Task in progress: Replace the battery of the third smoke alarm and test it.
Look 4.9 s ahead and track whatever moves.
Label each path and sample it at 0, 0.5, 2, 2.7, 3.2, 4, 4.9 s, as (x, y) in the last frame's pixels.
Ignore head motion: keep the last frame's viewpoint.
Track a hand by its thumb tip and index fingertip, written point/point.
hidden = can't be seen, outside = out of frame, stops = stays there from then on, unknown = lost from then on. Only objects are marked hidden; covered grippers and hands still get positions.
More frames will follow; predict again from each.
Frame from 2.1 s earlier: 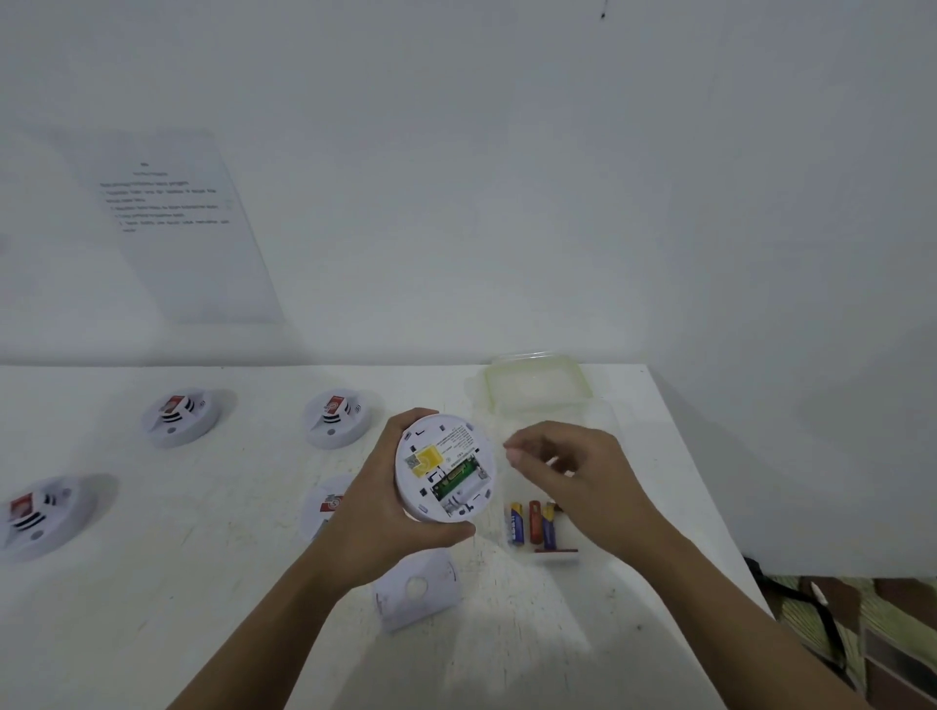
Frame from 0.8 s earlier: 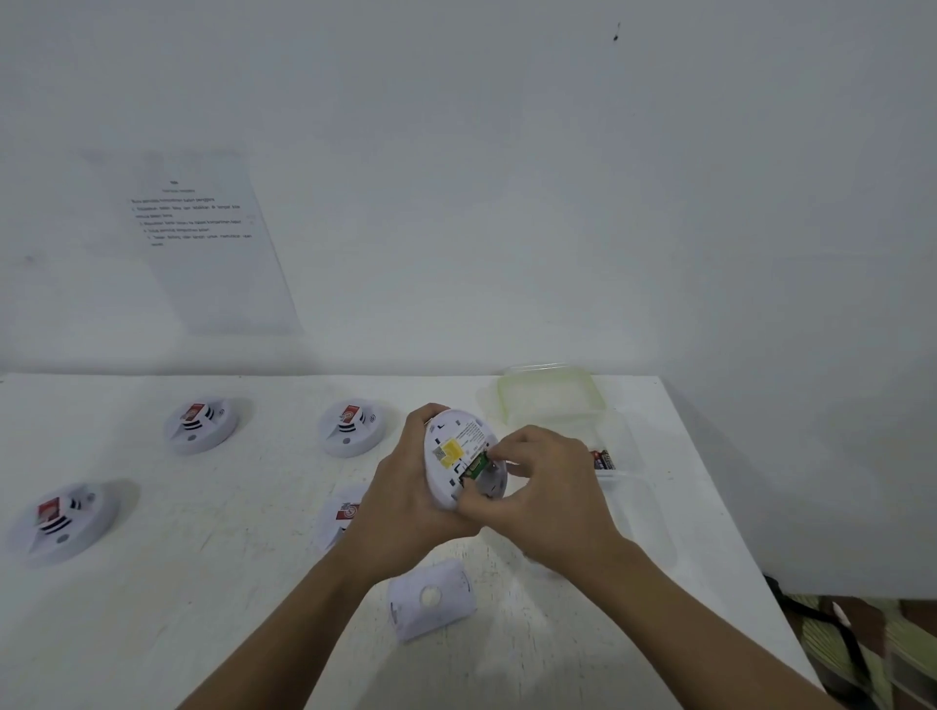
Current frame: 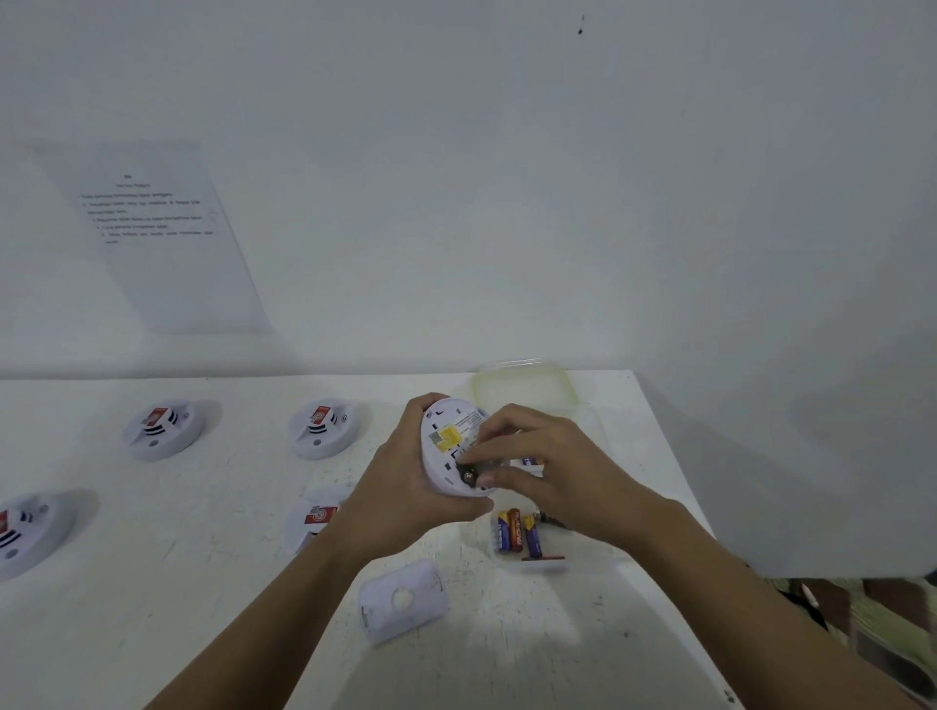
white round smoke alarm: (457, 448) (430, 463) (433, 430) (437, 434) (434, 440) (435, 438) (442, 421)
green battery: (468, 473) (539, 460) (546, 527) stops
blue and yellow battery: hidden hidden hidden (516, 423) (466, 449) (450, 462) (457, 439)
left hand: (487, 501)/(462, 411) (455, 520)/(429, 420) (454, 481)/(432, 392) (458, 486)/(436, 396) (469, 491)/(435, 401) (466, 488)/(436, 396) (467, 471)/(439, 384)
right hand: (478, 473)/(461, 458) (535, 449)/(539, 437) (525, 451)/(525, 436) (515, 411)/(526, 413) (475, 433)/(488, 434) (463, 448)/(449, 462) (529, 456)/(528, 446)

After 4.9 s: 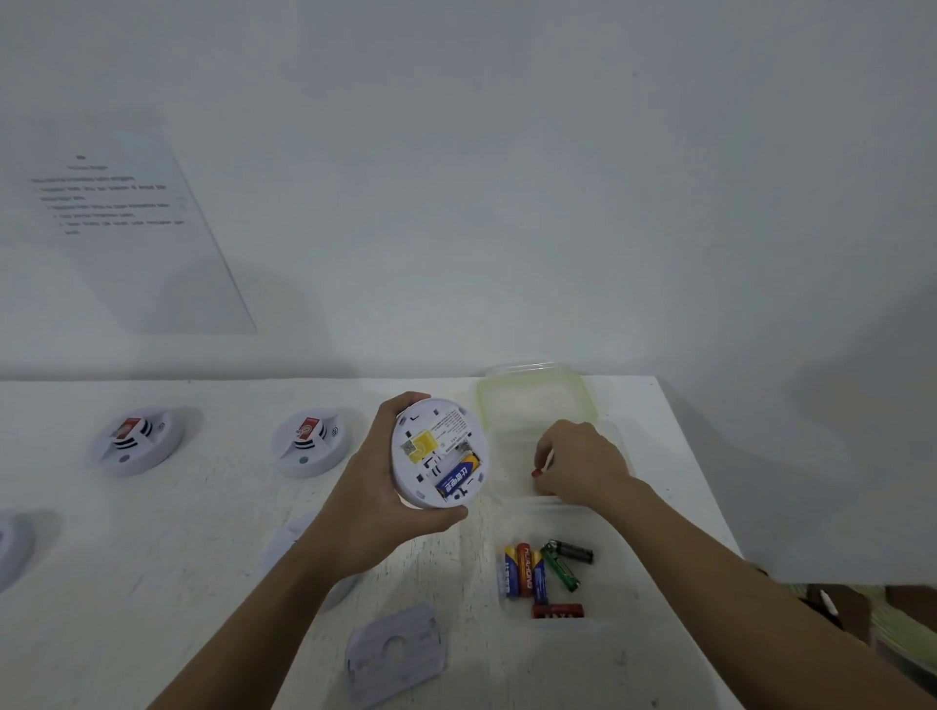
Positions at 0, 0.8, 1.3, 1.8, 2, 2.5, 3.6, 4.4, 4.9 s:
white round smoke alarm: (441, 452) (434, 466) (427, 479) (427, 481) (421, 483) (422, 486) (444, 482) (277, 545) (243, 576)
blue and yellow battery: (458, 474) (455, 492) (448, 509) (447, 506) (441, 510) (442, 517) (454, 527) (306, 569) (272, 602)
red and orange battery: (537, 473) (479, 457) (453, 477) (501, 507) (481, 478) (445, 488) (459, 484) (298, 551) (266, 581)
left hand: (470, 512)/(437, 408) (467, 525)/(436, 421) (465, 544)/(429, 433) (465, 543)/(427, 437) (461, 549)/(423, 436) (469, 552)/(427, 440) (488, 552)/(442, 445) (322, 622)/(280, 481) (283, 654)/(247, 506)
right hand: (540, 478)/(539, 467) (475, 462)/(468, 449) (459, 479)/(468, 462) (482, 444)/(484, 443) (472, 477)/(462, 465) (450, 490)/(450, 471) (432, 502)/(473, 430) (394, 537)/(397, 527) (391, 705)/(387, 624)

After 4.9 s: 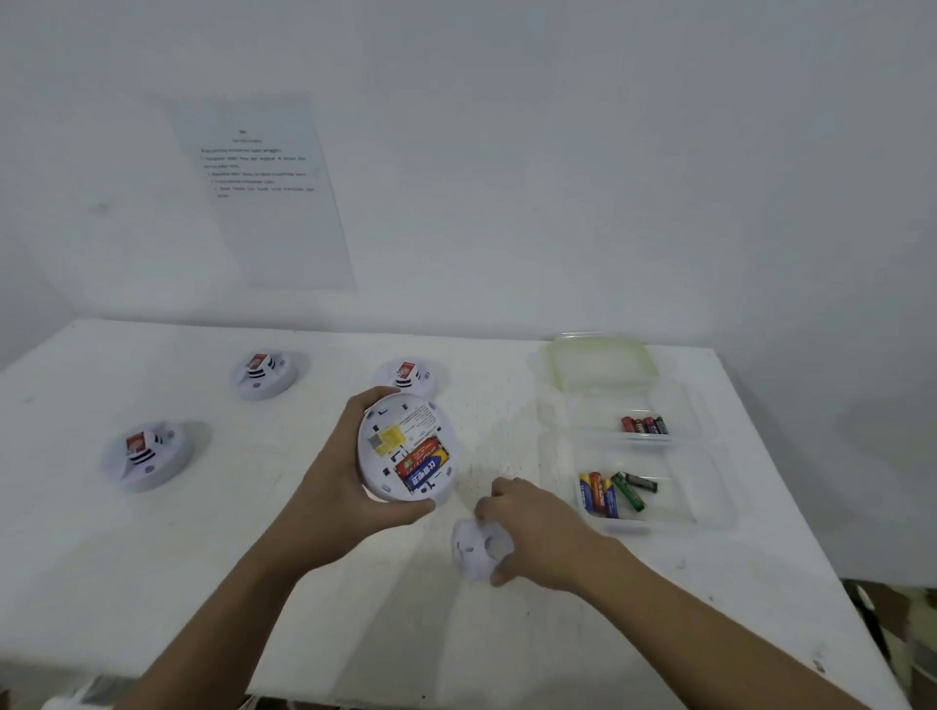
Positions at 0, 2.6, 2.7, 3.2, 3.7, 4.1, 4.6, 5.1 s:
white round smoke alarm: (406, 448) hidden hidden (492, 386) (483, 384) (488, 382) (482, 359) (482, 352)
white plastic cover plate: (480, 547) (493, 386) (493, 385) (496, 382) (490, 379) (495, 376) (487, 354) (489, 348)
right hand: (491, 578)/(484, 522) (471, 396)/(489, 345) (470, 393)/(490, 343) (471, 386)/(489, 354) (477, 405)/(482, 349) (486, 406)/(487, 347) (492, 388)/(497, 350) (490, 380)/(502, 356)

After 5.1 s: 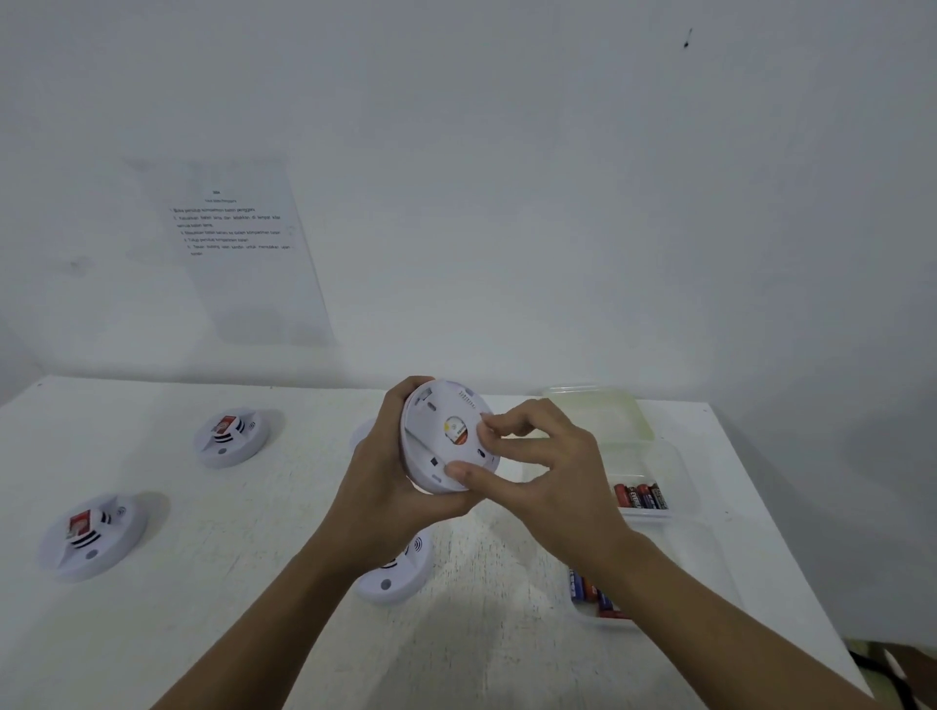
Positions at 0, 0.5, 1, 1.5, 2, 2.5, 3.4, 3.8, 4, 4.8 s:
white round smoke alarm: (448, 436) (456, 439) (456, 452) (468, 454) (468, 457) (471, 457) (456, 459) (445, 465) (446, 462) (452, 449)
white plastic cover plate: (455, 432) (461, 438) (461, 451) (473, 453) (473, 454) (477, 454) (462, 454) (453, 460) (452, 457) hidden
left hand: (488, 480)/(448, 385) (465, 478)/(451, 402) (481, 503)/(452, 407) (486, 506)/(464, 402) (488, 505)/(464, 409) (511, 513)/(488, 409) (490, 512)/(467, 410) (485, 514)/(460, 409) (483, 507)/(460, 414) (472, 512)/(438, 402)
right hand: (457, 467)/(473, 434) (450, 459)/(437, 409) (446, 481)/(441, 422) (458, 481)/(454, 427) (448, 465)/(467, 418) (455, 453)/(483, 416) (437, 461)/(470, 426) (430, 455)/(462, 440) (427, 449)/(465, 448) (472, 422)/(456, 400)

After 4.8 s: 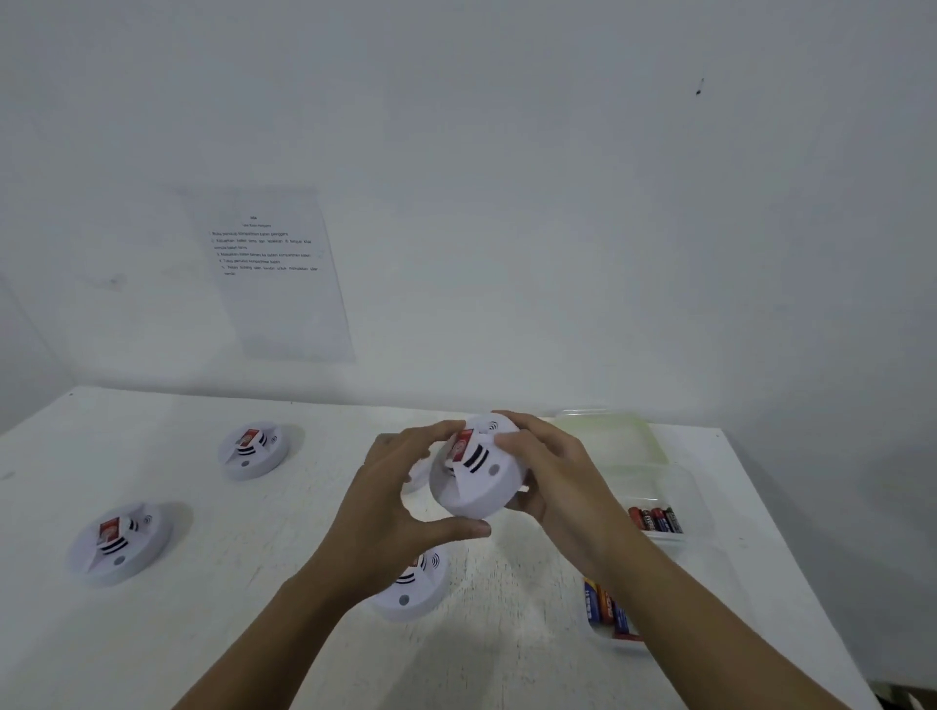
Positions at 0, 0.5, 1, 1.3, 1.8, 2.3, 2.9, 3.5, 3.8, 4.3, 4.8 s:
white round smoke alarm: (477, 466) (455, 455) (381, 485) (331, 494) (296, 525) (296, 543) (289, 534) (290, 523) (281, 528) (282, 540) (281, 541)
left hand: (497, 526)/(466, 420) (452, 512)/(425, 418) (370, 513)/(350, 435) (300, 537)/(292, 451) (261, 558)/(270, 484) (261, 572)/(270, 508) (252, 562)/(262, 495) (246, 553)/(253, 477) (231, 577)/(238, 483) (233, 592)/(241, 495) (235, 593)/(243, 497)
right hand: (496, 440)/(480, 419) (484, 445)/(480, 416) (388, 491)/(401, 441) (319, 514)/(345, 461) (274, 546)/(305, 491) (281, 566)/(308, 509) (251, 588)/(294, 501) (254, 579)/(298, 487) (245, 583)/(290, 491) (256, 592)/(291, 500) (253, 593)/(286, 505)

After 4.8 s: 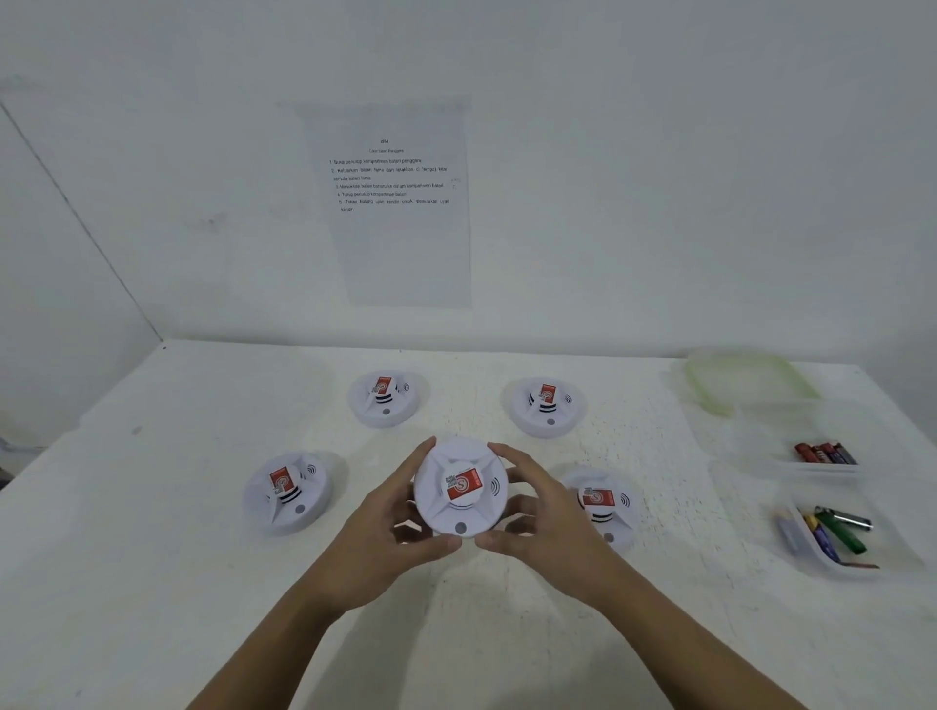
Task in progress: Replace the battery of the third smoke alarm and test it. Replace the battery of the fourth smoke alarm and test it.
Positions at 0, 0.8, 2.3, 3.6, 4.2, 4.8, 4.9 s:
white round smoke alarm: (461, 486) (459, 494) (459, 509) stops
white round smoke alarm: (385, 395) (385, 395) (385, 393) (582, 361) (692, 419) (687, 420) (678, 425)
left hand: (460, 536)/(445, 442) (459, 539)/(443, 449) (393, 378)/(373, 376) (606, 403)/(571, 319) (743, 478)/(681, 369) (728, 476)/(681, 376) (709, 480)/(661, 384)
right hand: (472, 536)/(485, 449) (467, 532)/(478, 454) (415, 386)/(423, 372) (612, 347)/(596, 312) (724, 423)/(723, 388) (738, 419)/(737, 380) (731, 418)/(736, 390)

